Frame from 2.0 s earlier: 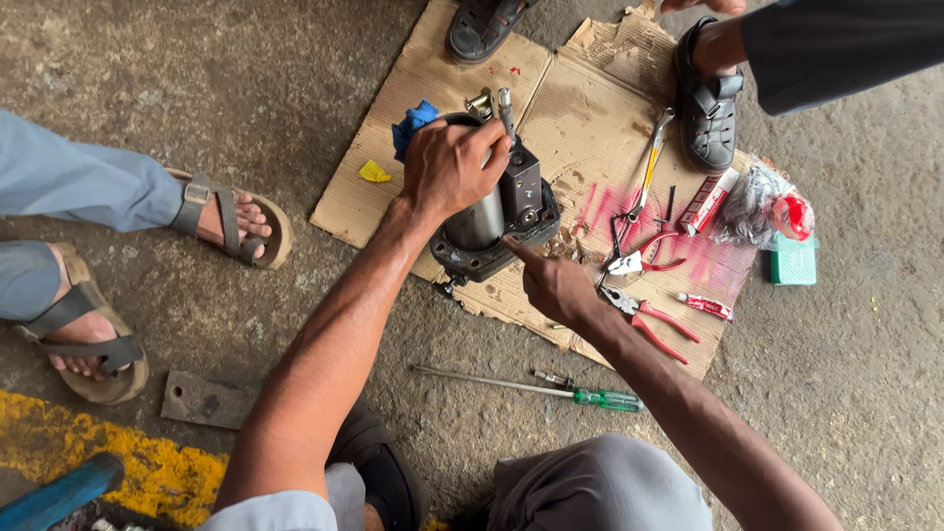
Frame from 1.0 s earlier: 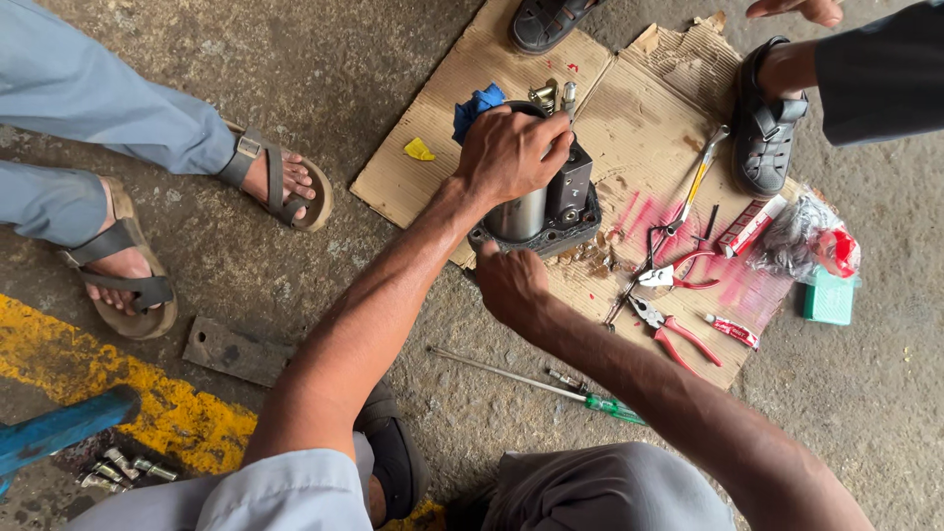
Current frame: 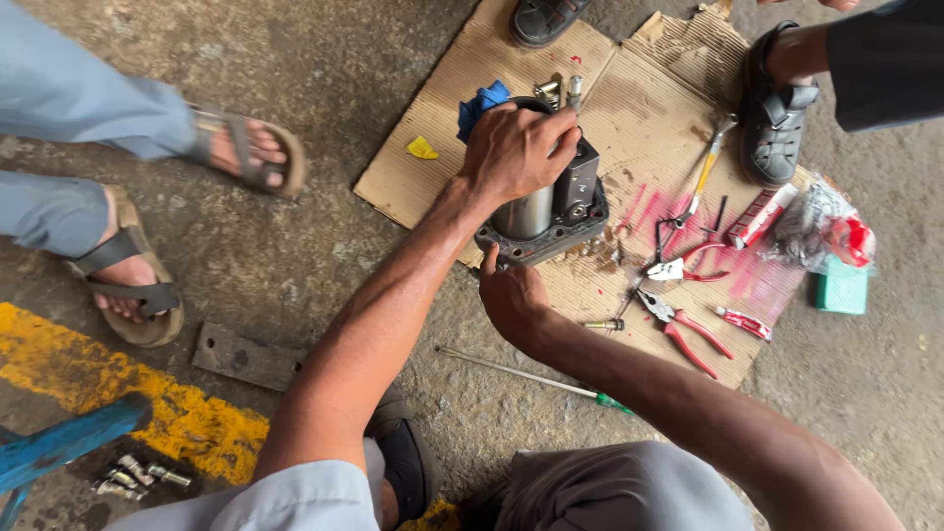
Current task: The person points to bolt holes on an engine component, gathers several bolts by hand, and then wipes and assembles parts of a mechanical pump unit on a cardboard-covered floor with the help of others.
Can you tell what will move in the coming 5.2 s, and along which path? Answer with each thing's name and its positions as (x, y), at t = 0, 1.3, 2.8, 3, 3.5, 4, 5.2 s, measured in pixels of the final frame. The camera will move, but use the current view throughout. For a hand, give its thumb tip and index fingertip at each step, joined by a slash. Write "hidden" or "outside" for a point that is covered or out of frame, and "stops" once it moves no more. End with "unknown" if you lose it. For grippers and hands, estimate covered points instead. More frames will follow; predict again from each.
red and white sealant tube: (745, 322) (745, 322) (755, 463) (765, 376) (627, 173) (614, 193) (604, 189)
pump unit with steel cylinder: (540, 204) (538, 203) (571, 364) (589, 313) (570, 209) (563, 209) (562, 217)
blue rag: (481, 108) (473, 105) (509, 288) (524, 235) (515, 105) (508, 111) (507, 122)
left hand: (573, 129)/(566, 132) (566, 127)/(555, 135) (581, 302)/(571, 309) (603, 257)/(592, 257) (618, 129)/(593, 142) (612, 128)/(562, 156) (608, 145)/(563, 167)
right hand: (501, 295)/(494, 246) (552, 289)/(532, 243) (720, 447)/(724, 441) (716, 367)/(704, 363) (611, 173)/(593, 194) (606, 168)/(582, 196) (601, 189)/(595, 198)

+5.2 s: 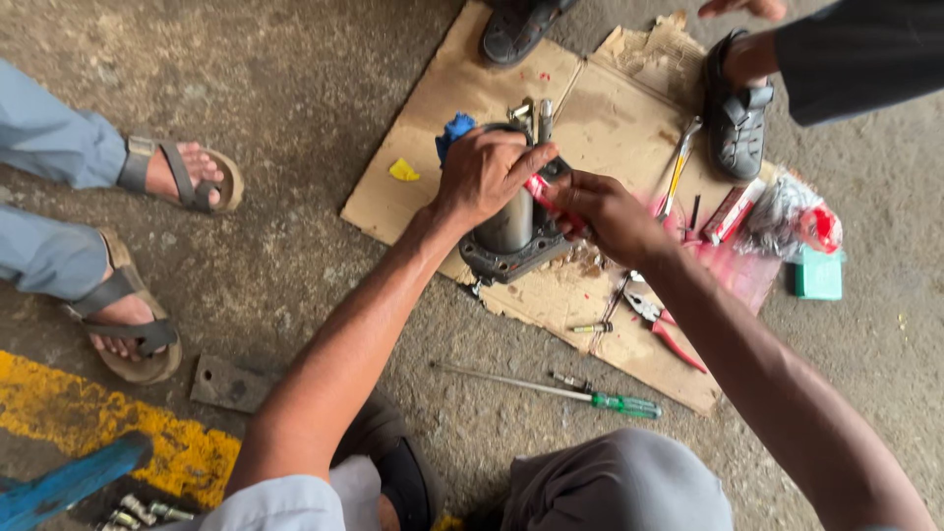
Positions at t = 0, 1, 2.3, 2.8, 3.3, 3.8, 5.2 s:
red and white sealant tube: (541, 193) hidden (557, 156) (555, 161) (559, 172) (557, 176) hidden
left hand: (552, 152)/(514, 175) (556, 142)/(510, 174) (544, 123)/(508, 169) (543, 125)/(510, 168) (548, 130)/(519, 165) stops
right hand: (552, 195)/(549, 204) (520, 261)/(536, 263) (541, 182)/(541, 178) (525, 179)/(524, 182) (525, 193)/(534, 164) (543, 201)/(535, 161) (545, 181)/(548, 183)

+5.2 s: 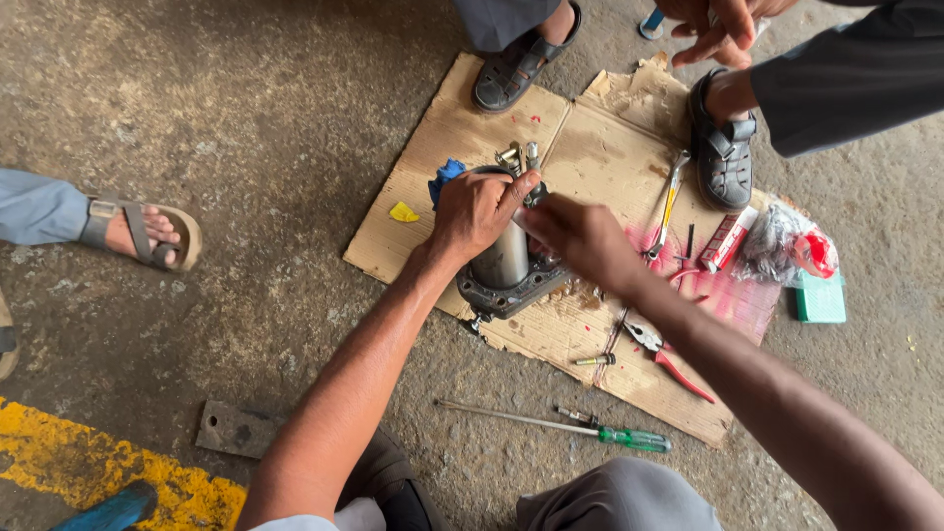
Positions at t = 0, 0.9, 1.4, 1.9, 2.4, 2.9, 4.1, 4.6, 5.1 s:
red and white sealant tube: hidden (676, 273) (729, 283) stops
right hand: (532, 222)/(536, 223) (665, 278)/(675, 259) (526, 332)/(510, 292) (537, 321)/(516, 289) (526, 334)/(509, 298) (508, 344)/(490, 299) (495, 345)/(492, 296) (481, 364)/(485, 315) (537, 342)/(528, 305)

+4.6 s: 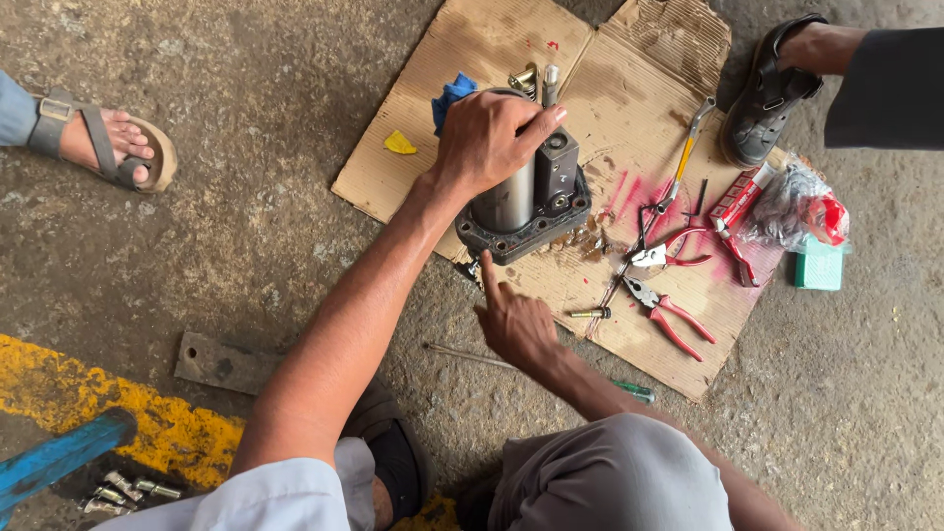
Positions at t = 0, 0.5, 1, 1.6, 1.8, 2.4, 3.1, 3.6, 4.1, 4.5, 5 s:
pump unit with steel cylinder: (521, 193) (522, 192) (533, 191) (551, 176) (549, 178) (535, 162) (516, 150) (508, 153) (488, 144) (488, 158) (488, 158)
blue rag: (453, 97) (443, 99) (448, 99) (470, 98) (476, 96) (452, 76) hidden hidden (404, 66) (527, 58) (619, 243)
left hand: (559, 115)/(537, 136) (554, 111)/(527, 134) (554, 104)/(520, 134) (572, 95)/(560, 107) (579, 97)/(567, 99) (526, 52)/(520, 70) (475, 7)/(482, 37) outside/(439, 4) outside (492, 13)/outside (606, 193)/(636, 192)
right hand: (480, 312)/(487, 263) (538, 293)/(533, 255) (539, 296)/(530, 272) (622, 63)/(597, 48) (600, 55)/(574, 44) (568, 56)/(555, 50) (546, 46)/(545, 47) (542, 45)/(538, 43) (524, 41)/(518, 38) (553, 59)/(532, 36) (645, 236)/(644, 210)

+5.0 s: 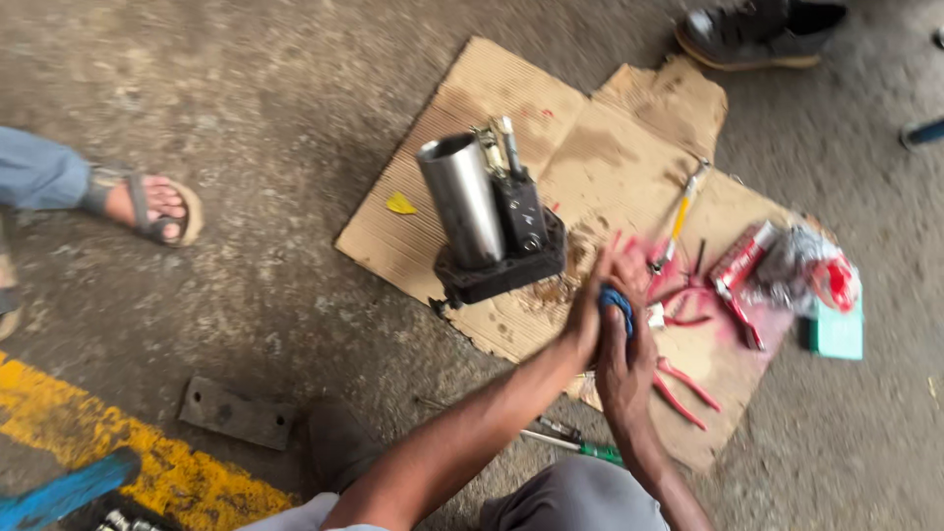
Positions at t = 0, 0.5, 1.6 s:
blue rag: (617, 307) (567, 365) (508, 328)
left hand: (607, 258)/(638, 258) (572, 315)/(584, 321) (564, 267)/(553, 282)
right hand: (637, 303)/(639, 277) (568, 409)/(589, 373) (566, 353)/(553, 350)

